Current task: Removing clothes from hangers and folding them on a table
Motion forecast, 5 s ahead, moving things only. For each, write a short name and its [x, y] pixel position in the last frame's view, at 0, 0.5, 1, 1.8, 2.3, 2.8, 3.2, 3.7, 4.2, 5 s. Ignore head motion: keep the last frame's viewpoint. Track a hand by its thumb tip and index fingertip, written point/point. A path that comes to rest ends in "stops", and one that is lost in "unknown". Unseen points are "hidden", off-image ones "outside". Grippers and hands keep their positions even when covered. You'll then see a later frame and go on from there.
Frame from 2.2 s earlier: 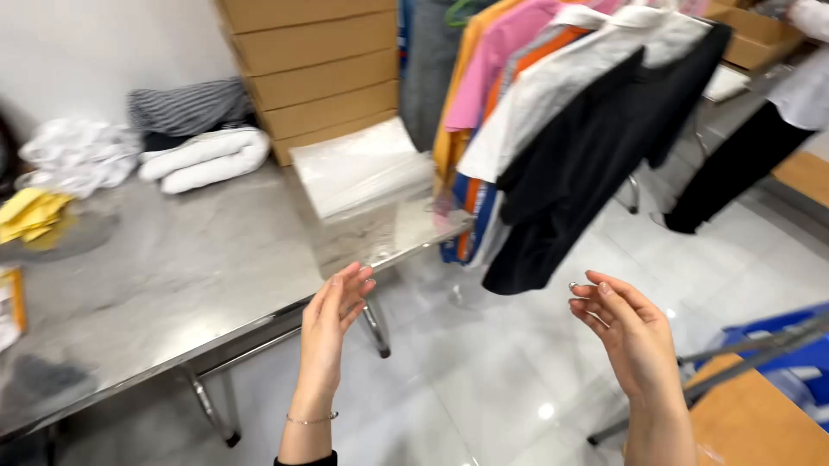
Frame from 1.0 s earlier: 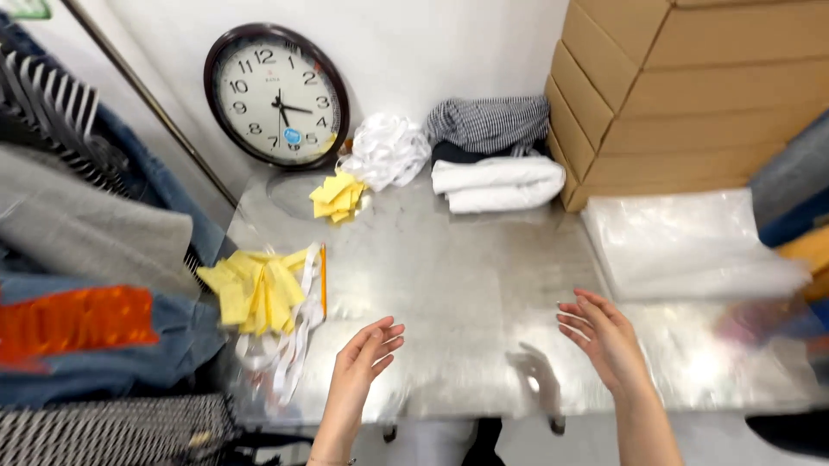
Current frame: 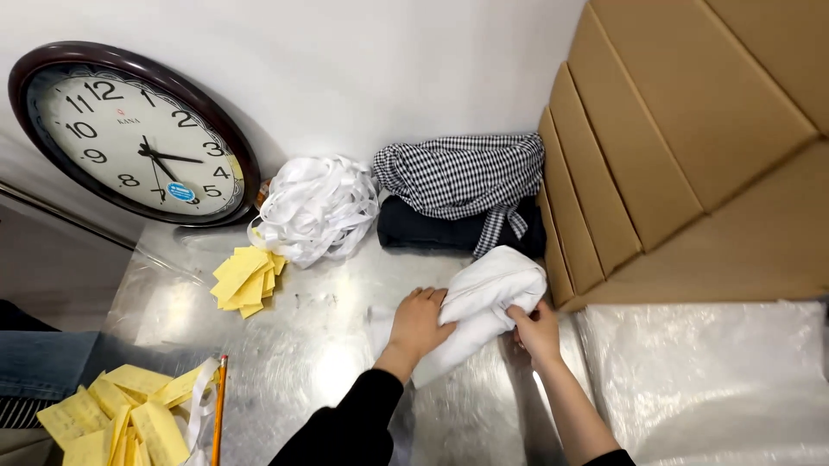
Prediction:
white collared shirt: [477, 306] outside outside outside hidden hidden hidden outside outside hidden
left hand: [456, 324]/[446, 292] outside outside outside unknown
right hand: [507, 308]/[518, 309] outside/[557, 461] outside unknown

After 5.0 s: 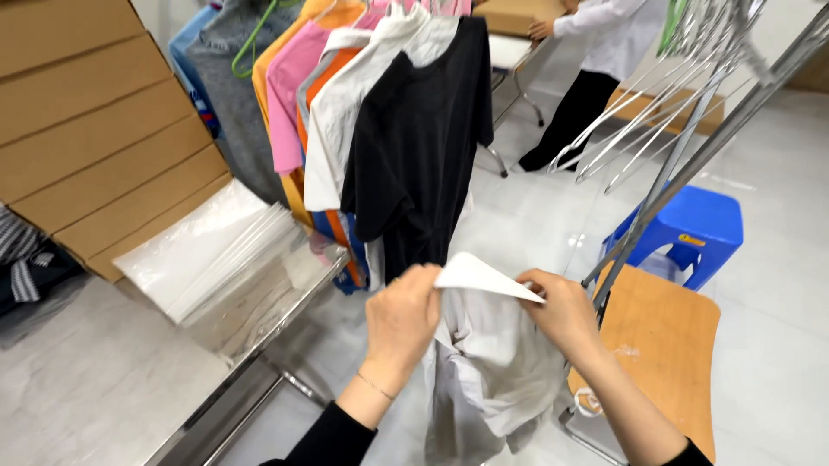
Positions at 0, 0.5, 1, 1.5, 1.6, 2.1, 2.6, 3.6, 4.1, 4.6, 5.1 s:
white collared shirt: [492, 349] [453, 324] [418, 298] [446, 286] [451, 285] [468, 279] [468, 302] [430, 354] [405, 361] [462, 317] [481, 358]
silver wire hanger: hidden hidden [679, 90] [682, 92] [681, 95] [699, 300] [614, 404] [517, 304] [360, 269] [420, 253] [500, 276]
left hand: [435, 281]/[442, 284] [417, 230]/[407, 245] [407, 200]/[401, 196] [435, 205]/[427, 203] [440, 199]/[433, 199] [489, 167]/[483, 172] [486, 188]/[482, 192] [406, 285]/[403, 299] [295, 325]/[296, 317] [344, 311]/[361, 295] [410, 291]/[416, 292]
right hand: [522, 298]/[516, 283] [617, 188]/[615, 189] [645, 124]/[650, 139] [665, 111]/[670, 126] [659, 129]/[665, 141] [685, 333]/[690, 347] outside/[629, 455] [508, 388]/[501, 371] [551, 274]/[556, 295] [416, 423]/[406, 416] [571, 310]/[550, 307]

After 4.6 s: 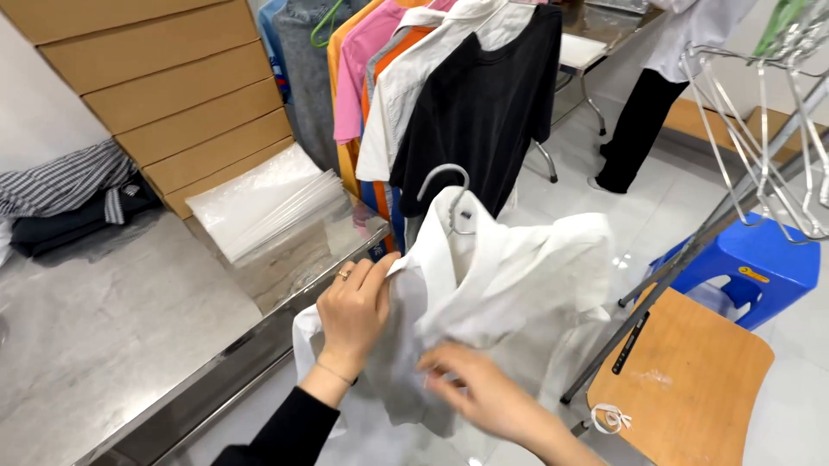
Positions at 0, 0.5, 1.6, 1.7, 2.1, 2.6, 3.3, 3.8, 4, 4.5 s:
white collared shirt: [486, 304] [501, 338] [522, 111] [519, 115] [528, 136] stops
black and white gingham blouse: [62, 181] [62, 181] [62, 181] [62, 181] [62, 181] [62, 181] [62, 181] [62, 181] [62, 181] outside
silver wire hanger: [456, 220] [529, 256] outside outside outside outside hidden hidden hidden hidden
left hand: [377, 266]/[395, 255] [440, 258]/[446, 261] [493, 86]/[490, 85] [495, 88]/[489, 88] [457, 108]/[466, 108] [352, 202]/[348, 189] outside outside outside outside/[5, 246]
right hand: [426, 381]/[417, 374] [597, 308]/[575, 301] [531, 52]/[541, 46] [525, 60]/[536, 50] [490, 108]/[514, 96] [448, 177]/[448, 174] [191, 238]/[186, 231] [137, 257]/[136, 258] [119, 236]/[124, 227] [106, 186]/[79, 146]

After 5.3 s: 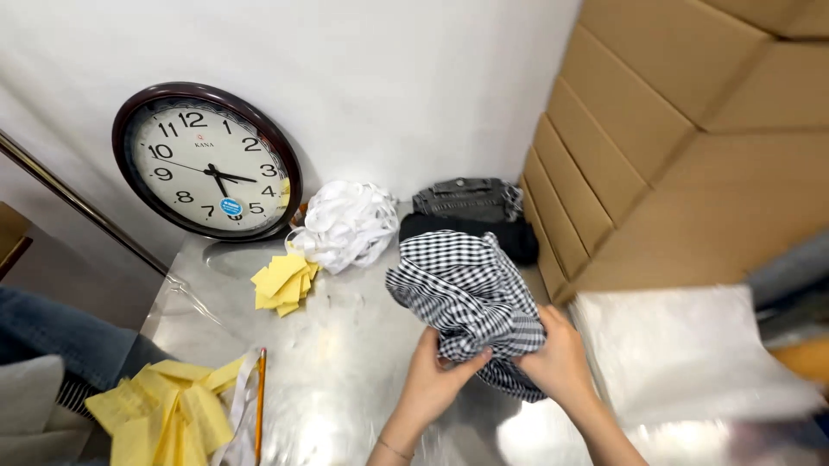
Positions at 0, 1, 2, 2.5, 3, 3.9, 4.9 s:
black and white gingham blouse: [469, 300] outside hidden outside outside hidden hidden
left hand: [487, 351]/[461, 319] outside unknown
right hand: [515, 350]/[515, 320] outside unknown

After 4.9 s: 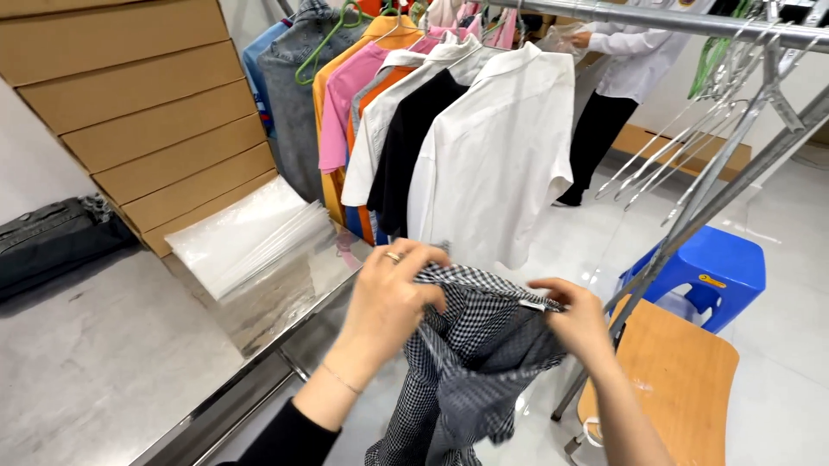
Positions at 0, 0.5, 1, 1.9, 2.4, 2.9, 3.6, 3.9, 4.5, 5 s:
black and white gingham blouse: [473, 356] [477, 347] [458, 318] [491, 325] [477, 311] [443, 312] [463, 339] [430, 346] [454, 370] [471, 362]
silver wire hanger: [693, 142] [693, 142] [740, 131] [681, 319] [689, 278] [572, 326] [561, 302] [468, 283] [410, 281] [462, 274]
left hand: [417, 293]/[437, 310] [428, 268]/[461, 255] [427, 253]/[461, 238] [454, 240]/[485, 220] [452, 235]/[485, 208] [445, 228]/[467, 198] [452, 265]/[428, 264] [366, 259]/[353, 262] [333, 303]/[325, 308] [386, 302]/[376, 303]
right hand: [558, 322]/[529, 287] [708, 225]/[724, 215] [698, 190]/[715, 173] [686, 408]/[689, 370] [692, 371]/[703, 330] [623, 413]/[605, 371] [672, 333]/[573, 326] [564, 332]/[562, 327] [557, 293]/[556, 316] [562, 323]/[558, 323]

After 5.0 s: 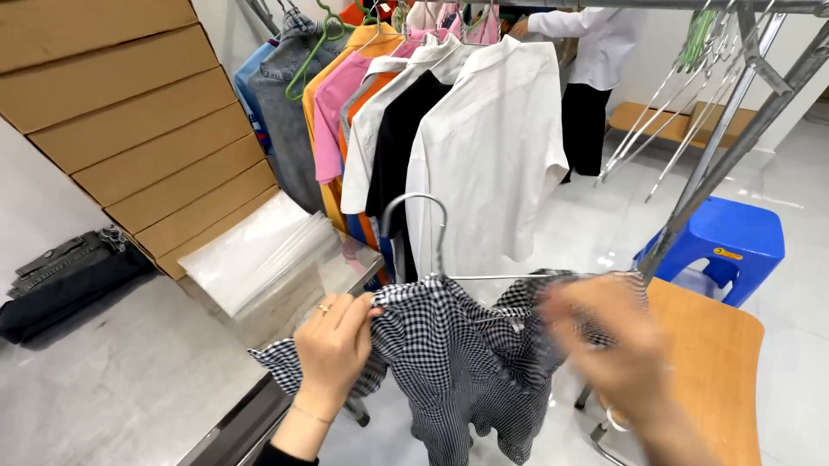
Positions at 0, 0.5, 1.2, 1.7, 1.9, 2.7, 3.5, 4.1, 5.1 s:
black and white gingham blouse: [466, 356] [489, 344] [544, 225] [520, 163] [509, 145] stops
folded black garment: [75, 296] [75, 296] [75, 296] [75, 296] [75, 296] [75, 296] [75, 296] [108, 283] [109, 452]
silver wire hanger: [443, 269] [536, 266] [575, 125] [543, 56] [547, 41] hidden hidden hidden hidden
left hand: [378, 304]/[370, 306] [444, 283]/[430, 282] [526, 218]/[520, 211] [478, 136]/[493, 145] [457, 164]/[466, 164] [157, 288]/[169, 269] outside outside outside
right hand: [553, 310]/[548, 310] [607, 306]/[603, 299] [556, 196]/[561, 189] [510, 120]/[522, 114] [486, 181]/[508, 165] [372, 230]/[368, 225] [126, 326]/[145, 313] [141, 257]/[164, 269] [202, 429]/[232, 353]

